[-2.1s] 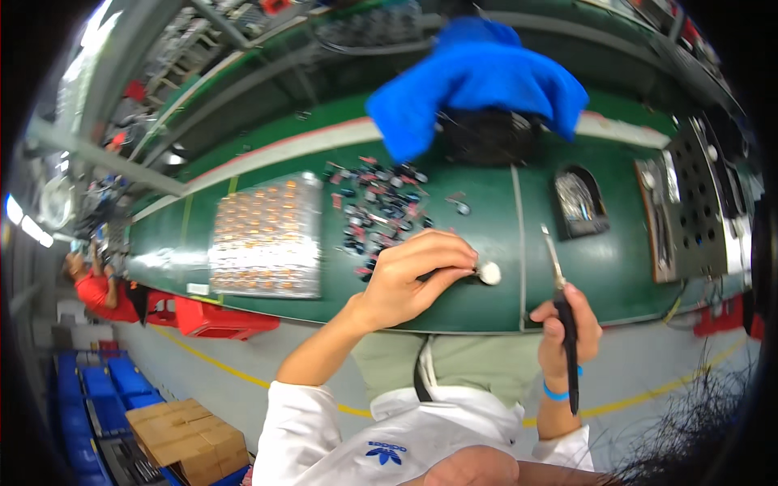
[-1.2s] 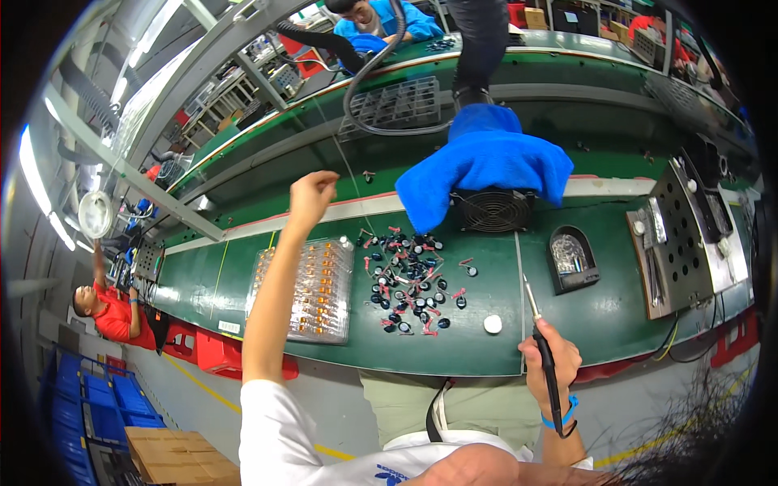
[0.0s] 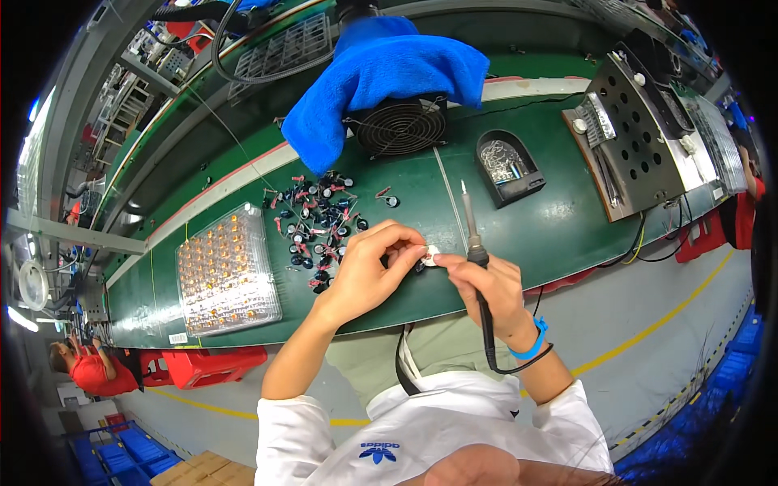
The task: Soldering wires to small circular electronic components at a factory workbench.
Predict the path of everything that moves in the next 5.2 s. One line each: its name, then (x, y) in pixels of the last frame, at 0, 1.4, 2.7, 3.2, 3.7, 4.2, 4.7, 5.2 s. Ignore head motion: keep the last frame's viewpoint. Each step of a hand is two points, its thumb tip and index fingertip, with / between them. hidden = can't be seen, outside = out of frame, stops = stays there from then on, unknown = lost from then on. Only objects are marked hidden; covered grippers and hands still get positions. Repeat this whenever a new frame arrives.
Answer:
black-handled soldering iron: (480, 270) (496, 272) (494, 311) stops
small orange circuit piece: hidden (350, 231) (424, 255) stops
left hand: (414, 251)/(415, 245) (342, 244)/(345, 228) (408, 254)/(420, 248) stops
right hand: (452, 275)/(454, 265) (468, 284)/(474, 259) (474, 305)/(480, 286) (471, 306)/(483, 288) stops

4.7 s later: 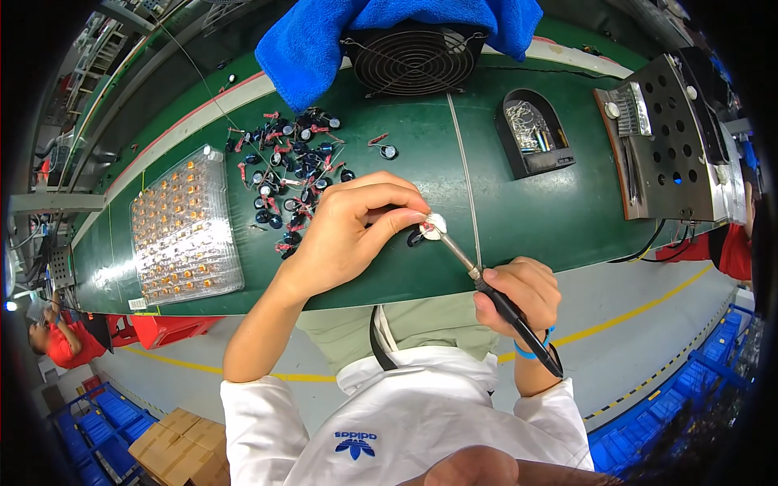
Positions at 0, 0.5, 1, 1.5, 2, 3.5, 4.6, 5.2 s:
black-handled soldering iron: (496, 296) (496, 296) (499, 297) (505, 298) (497, 297) (490, 301) (565, 226) (557, 221)
black round component with red wire: (416, 237) (416, 237) (416, 237) hidden hidden (408, 224) (219, 76) hidden
left hand: (414, 215)/(423, 208) (411, 217)/(425, 210) (416, 215)/(424, 208) (419, 226)/(424, 211) (417, 227)/(421, 216) (419, 225)/(423, 214) (198, 83)/(197, 77) (183, 110)/(179, 109)
right hand: (469, 289)/(487, 273) (470, 290)/(488, 273) (473, 294)/(491, 272) (483, 297)/(500, 272) (472, 289)/(488, 273) (469, 293)/(482, 280) (550, 214)/(563, 191) (542, 211)/(565, 191)

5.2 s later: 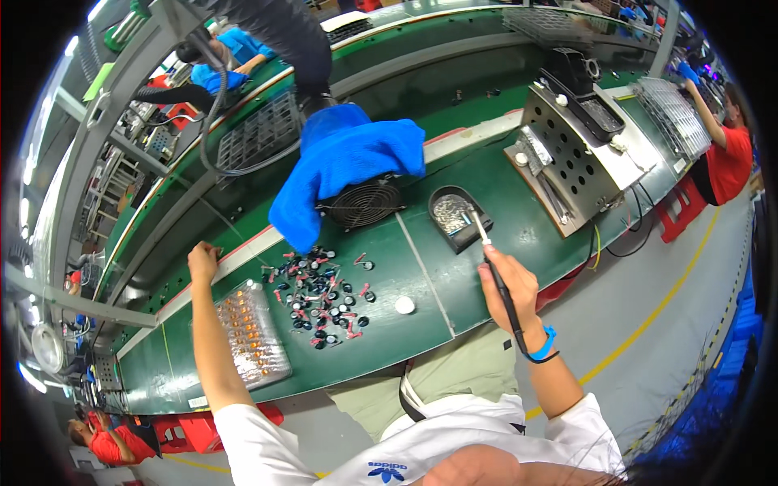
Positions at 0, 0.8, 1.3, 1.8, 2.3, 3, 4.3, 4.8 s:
black-handled soldering iron: (495, 270) (456, 298) (449, 310) (453, 296) (457, 302) (477, 331) (473, 339) (472, 338)
black round component with red wire: (219, 253) (389, 308) (410, 311) (405, 316) stops
small orange circuit piece: hidden hidden hidden (232, 373) (296, 324) (394, 295) (405, 305) (404, 304)
left hand: (214, 252)/(210, 250) (382, 318)/(381, 315) (403, 336)/(407, 324) (232, 377)/(225, 369) (293, 335)/(283, 327) (388, 302)/(384, 291) (399, 310)/(396, 300) (399, 311)/(397, 297)
right hand: (484, 267)/(488, 247) (438, 310)/(437, 306) (434, 319)/(426, 316) (437, 309)/(430, 300) (436, 314)/(433, 301) (462, 347)/(465, 313) (451, 344)/(458, 322) (452, 343)/(458, 323)

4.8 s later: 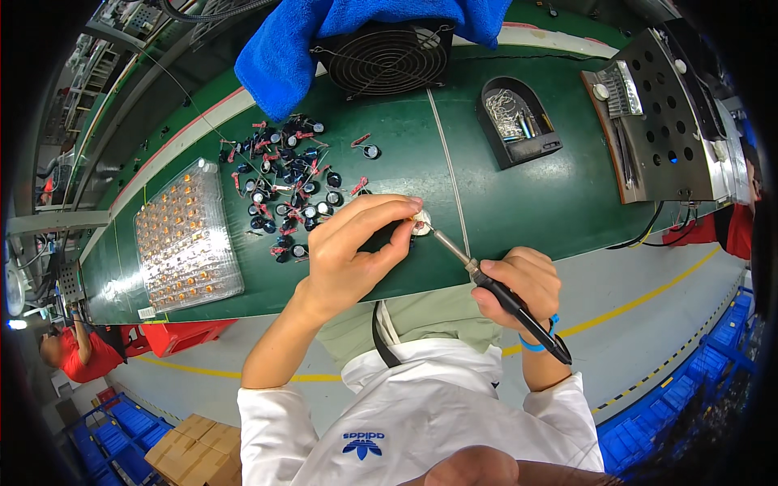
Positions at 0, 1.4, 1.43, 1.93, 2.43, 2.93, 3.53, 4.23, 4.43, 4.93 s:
black-handled soldering iron: (496, 289) (514, 234) (512, 233) (506, 244) (492, 233) (470, 240) (477, 226) (479, 232) (485, 241) (504, 289)
black round component with red wire: (413, 234) (217, 163) (199, 151) (178, 71) (178, 71) (178, 71) (178, 71) (178, 71) (178, 71) hidden
black round component with red wire: hidden hidden hidden hidden (370, 210) (423, 231) (406, 235) (406, 235) (406, 235) hidden
small orange circuit piece: hidden hidden hidden hidden hidden hidden hidden (154, 194) (221, 193) (412, 212)
left hand: (404, 226)/(409, 207) (237, 162)/(237, 146) (224, 145)/(224, 130) (179, 113)/(181, 99) (360, 222)/(352, 218) (407, 245)/(407, 233) (149, 207)/(152, 194) (150, 200)/(149, 193) (206, 199)/(203, 186) (400, 216)/(402, 199)
right hand: (466, 287)/(483, 264) (494, 244)/(506, 200) (494, 244)/(506, 200) (480, 243)/(496, 204) (454, 242)/(462, 229) (446, 241)/(435, 230) (442, 241)/(446, 225) (442, 247)/(449, 230) (444, 254)/(451, 231) (480, 296)/(491, 252)

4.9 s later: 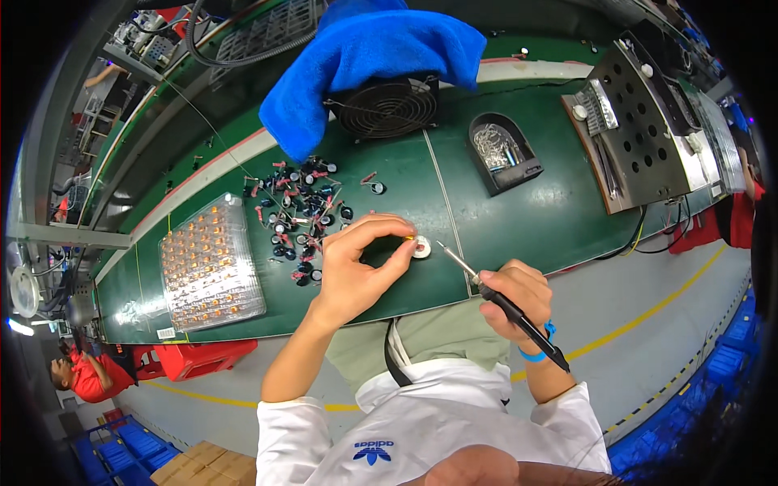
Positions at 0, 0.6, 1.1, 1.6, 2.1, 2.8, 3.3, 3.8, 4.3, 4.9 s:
black-handled soldering iron: (498, 301) (487, 304) (490, 302) (486, 304) (486, 304) (485, 305) (492, 304) (505, 262) (495, 265) (500, 260)
black round component with red wire: hidden hidden hidden hidden hidden hidden hidden (363, 253) (276, 97) (276, 97)
small orange circuit piece: (415, 239) (412, 240) (412, 240) (412, 241) (414, 240) (414, 241) (416, 241) (350, 235) hidden hidden
left hand: (405, 243)/(406, 228) (410, 250)/(410, 229) (410, 250)/(410, 228) (409, 250)/(408, 218) (408, 250)/(411, 221) (409, 250)/(413, 226) (412, 249)/(415, 229) (350, 243)/(347, 224) (249, 117)/(244, 109) (293, 226)/(283, 215)
right hand: (477, 308)/(485, 270) (462, 300)/(475, 279) (466, 300)/(478, 280) (463, 302)/(475, 282) (462, 300)/(473, 282) (462, 302)/(472, 284) (465, 304)/(477, 284) (489, 283)/(501, 236) (473, 270)/(485, 234) (472, 273)/(476, 241)

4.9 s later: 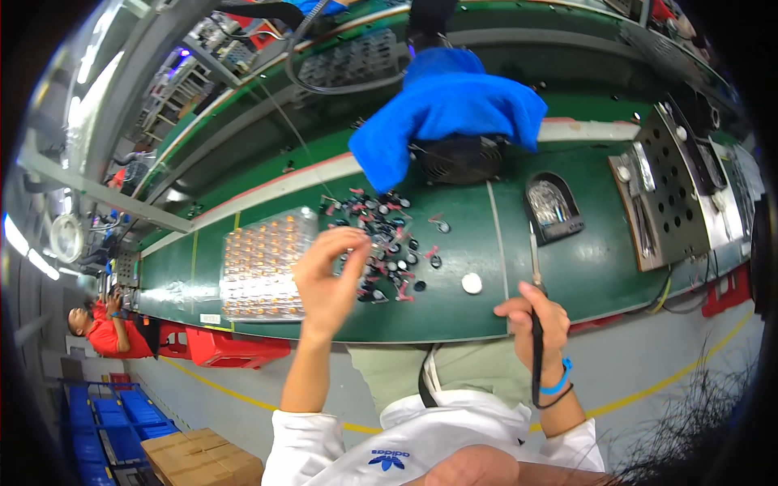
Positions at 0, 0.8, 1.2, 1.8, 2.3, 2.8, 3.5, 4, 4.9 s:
black-handled soldering iron: (537, 301) (516, 297) (518, 293) (528, 308) (529, 334) (517, 345) stops
black round component with red wire: (367, 247) (461, 295) stops
small orange circuit piece: hidden hidden hidden (377, 242) (455, 271) (467, 283) stops
left hand: (362, 246)/(356, 234) (348, 274)/(349, 265) (238, 231)/(241, 222) (368, 249)/(365, 237) (452, 279)/(452, 268) (460, 288)/(461, 278) stops
right hand: (512, 310)/(519, 283) (495, 299)/(491, 293) (493, 298)/(492, 290) (497, 311)/(504, 301) (507, 352)/(520, 305) (500, 339)/(514, 323) stops

